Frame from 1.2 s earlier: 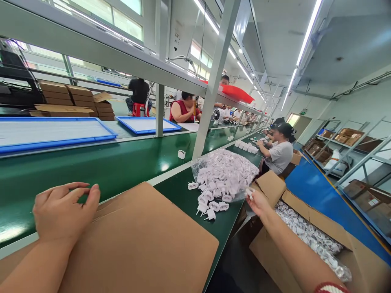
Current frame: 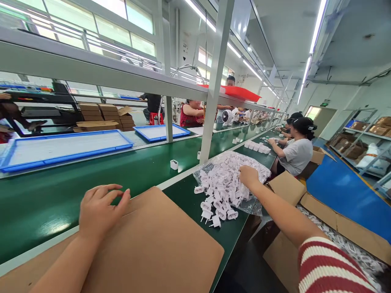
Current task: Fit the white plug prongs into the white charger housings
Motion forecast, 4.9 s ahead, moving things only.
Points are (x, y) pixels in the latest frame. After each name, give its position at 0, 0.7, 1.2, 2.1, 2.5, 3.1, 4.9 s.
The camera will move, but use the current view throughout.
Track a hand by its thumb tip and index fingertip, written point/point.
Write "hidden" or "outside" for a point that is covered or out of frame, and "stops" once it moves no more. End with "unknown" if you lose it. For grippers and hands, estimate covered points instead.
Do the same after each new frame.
clear plastic bag of white plug prongs: (231, 181) (233, 182) (235, 179) (239, 180) stops
white charger housing: (174, 165) (174, 165) (174, 165) (142, 179) (145, 181) (132, 248) (68, 206)
white plug prong cap: hidden hidden hidden (232, 176) (233, 174) (125, 247) (64, 201)
left hand: (128, 190)/(123, 197) (210, 175)/(207, 178) (215, 161)/(215, 165) (138, 178)/(121, 178) (142, 182)/(136, 176) (154, 243)/(148, 240) (87, 194)/(73, 198)
right hand: (243, 174)/(239, 174) (245, 173)/(239, 170) (259, 175)/(252, 174) (231, 179)/(228, 183) (222, 177)/(222, 176) (154, 229)/(142, 232) (210, 213)/(208, 210)

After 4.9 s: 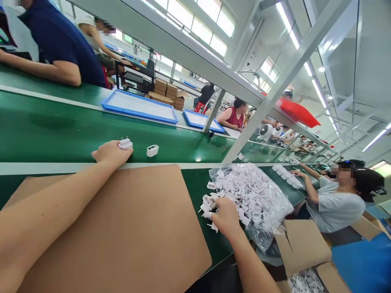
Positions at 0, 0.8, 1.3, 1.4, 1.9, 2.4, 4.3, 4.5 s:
white charger housing: (125, 146) (67, 144) (67, 144) (67, 144) (67, 144) (67, 144) hidden hidden
white charger housing: (152, 151) (158, 183) (157, 199) (157, 198) (158, 201) (157, 201) hidden (132, 150)
white plug prong cap: (125, 142) (65, 137) (65, 137) (65, 137) (65, 137) (65, 137) hidden hidden
white plug prong cap: (211, 207) (168, 189) (157, 185) (156, 184) (161, 189) (158, 189) hidden (134, 145)
white plug prong cap: hidden hidden hidden hidden hidden hidden (200, 195) (187, 192)
left hand: (137, 144)/(128, 143) (165, 186)/(164, 182) (163, 205)/(163, 196) (163, 204)/(161, 198) (156, 212)/(167, 195) (159, 211)/(159, 202) unknown
right hand: (213, 213)/(213, 209) (185, 184)/(180, 180) (173, 185)/(172, 184) (171, 187)/(171, 185) (176, 189)/(176, 184) (173, 194)/(176, 186) (203, 198)/(200, 192) (189, 197)/(188, 187)

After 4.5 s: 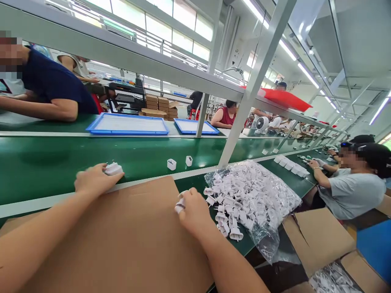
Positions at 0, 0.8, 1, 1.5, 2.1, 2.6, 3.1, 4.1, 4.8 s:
white charger housing: (114, 171) (71, 179) stops
white charger housing: (172, 164) (155, 167) (148, 187) (143, 221) (145, 223) (153, 220) (157, 219) (123, 169) (123, 169)
white charger housing: (189, 161) (189, 161) (189, 161) (189, 161) (189, 161) (189, 161) (189, 161) hidden (129, 215)
white plug prong cap: (113, 166) (66, 172) (66, 172) (66, 172) (66, 172) (66, 172) (66, 172) hidden hidden
white plug prong cap: (180, 204) (170, 219) (175, 206) (173, 214) (175, 214) (176, 212) (168, 214) (120, 163) (120, 163)
white plug prong cap: hidden hidden hidden hidden hidden hidden hidden (199, 192) (165, 218)
left hand: (122, 168)/(102, 162) (160, 170)/(158, 168) (157, 189)/(153, 186) (157, 224)/(155, 221) (156, 225)/(154, 224) (155, 226)/(153, 225) (159, 223)/(157, 222) unknown
right hand: (182, 209)/(180, 199) (158, 218)/(159, 203) (165, 205)/(169, 198) (160, 215)/(153, 208) (158, 216)/(145, 215) (162, 216)/(149, 216) (163, 217)/(154, 211) (202, 199)/(194, 192) (165, 220)/(163, 206)

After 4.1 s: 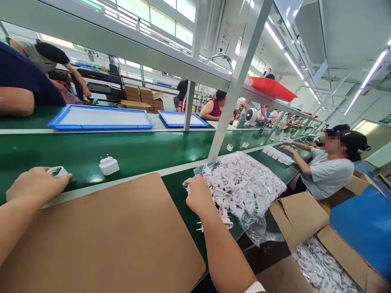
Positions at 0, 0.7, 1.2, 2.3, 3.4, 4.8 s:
white charger housing: hidden (129, 214) (131, 218) (122, 233) (123, 232) (100, 233)
white plug prong cap: (188, 187) (120, 224) (119, 225) (65, 250) (106, 233) (95, 214)
right hand: (191, 194)/(183, 187) (151, 218)/(149, 205) (147, 223)/(143, 219) (138, 224)/(120, 228) (183, 192)/(186, 181) (143, 231)/(128, 211)

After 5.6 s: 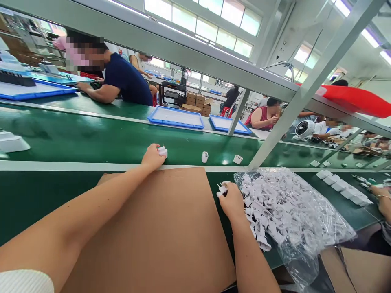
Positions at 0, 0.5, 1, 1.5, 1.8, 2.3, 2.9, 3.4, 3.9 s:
white charger housing: (162, 153) (111, 158) stops
white charger housing: (205, 157) (197, 155) (188, 201) (175, 204) (174, 205) (176, 206) (163, 161) (149, 159) (149, 159)
white charger housing: (238, 160) (238, 160) (238, 160) (238, 160) (238, 160) (238, 160) (238, 160) (184, 160) (187, 187)
white plug prong cap: (162, 148) (109, 154) stops
white plug prong cap: (222, 190) (213, 187) (196, 193) (178, 203) (179, 203) (181, 204) (164, 156) (149, 153) (149, 153)
white plug prong cap: hidden hidden hidden hidden hidden hidden (240, 233) (196, 196) (204, 191)
left hand: (167, 157)/(160, 145) (202, 160)/(194, 153) (193, 206)/(196, 200) (190, 210)/(190, 208) (190, 211)/(190, 209) (192, 211)/(193, 205) (171, 158)/(167, 152) (185, 163)/(186, 148) (193, 190)/(189, 185)
right hand: (222, 194)/(221, 184) (210, 185)/(210, 182) (201, 194)/(198, 187) (197, 206)/(185, 203) (199, 208)/(188, 206) (196, 206)/(189, 201) (250, 240)/(238, 227) (196, 193)/(192, 193) (203, 192)/(205, 184)

